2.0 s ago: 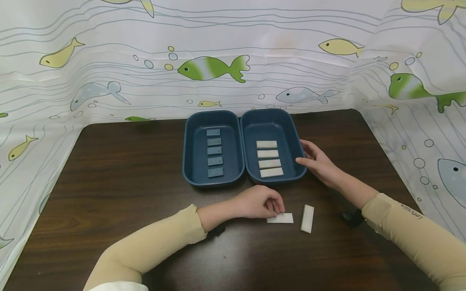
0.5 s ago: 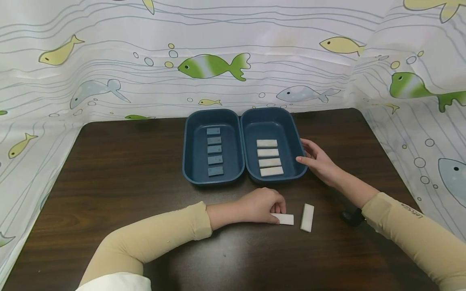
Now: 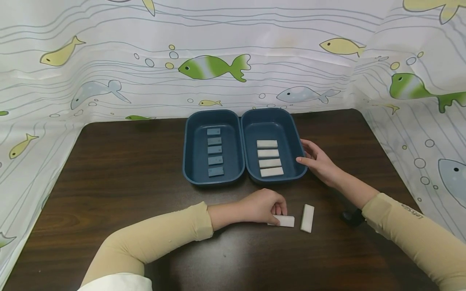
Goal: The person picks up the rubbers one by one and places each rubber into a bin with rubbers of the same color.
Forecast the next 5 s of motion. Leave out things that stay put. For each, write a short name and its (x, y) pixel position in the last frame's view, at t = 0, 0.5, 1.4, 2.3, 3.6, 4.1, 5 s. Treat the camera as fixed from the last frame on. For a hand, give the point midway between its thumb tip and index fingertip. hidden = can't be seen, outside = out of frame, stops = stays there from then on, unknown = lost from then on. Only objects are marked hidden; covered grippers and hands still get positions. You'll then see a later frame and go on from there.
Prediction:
white rectangular eraser: (282, 221) (283, 223) (283, 209) (278, 165) (269, 129) stops
left hand: (280, 223) (281, 224) (282, 211) (276, 166) (268, 128) stops

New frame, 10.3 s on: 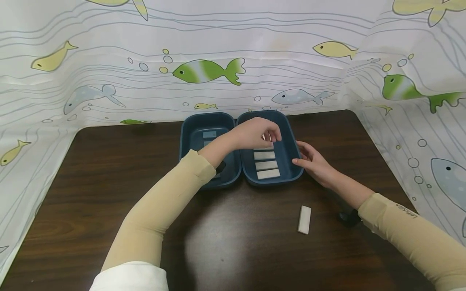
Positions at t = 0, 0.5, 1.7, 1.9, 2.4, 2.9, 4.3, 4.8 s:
left hand: (273, 142) (279, 159) (309, 212) (312, 216) (313, 221) (314, 223) (306, 227) (305, 226)

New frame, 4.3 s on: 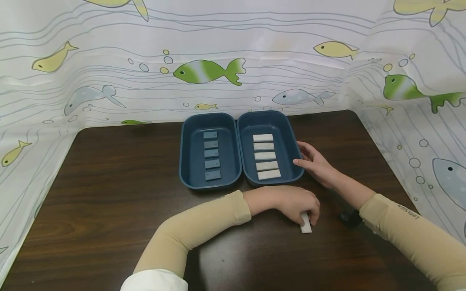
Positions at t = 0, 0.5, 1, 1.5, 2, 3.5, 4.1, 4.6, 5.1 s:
white rectangular eraser: (305, 220) (304, 219) (302, 220) (299, 219) (300, 214) (280, 156) (268, 139) (263, 128) (262, 126)
left hand: (306, 227) (306, 227) (305, 226) (302, 224) (304, 220) (281, 157) (268, 139) (264, 126) (263, 123)

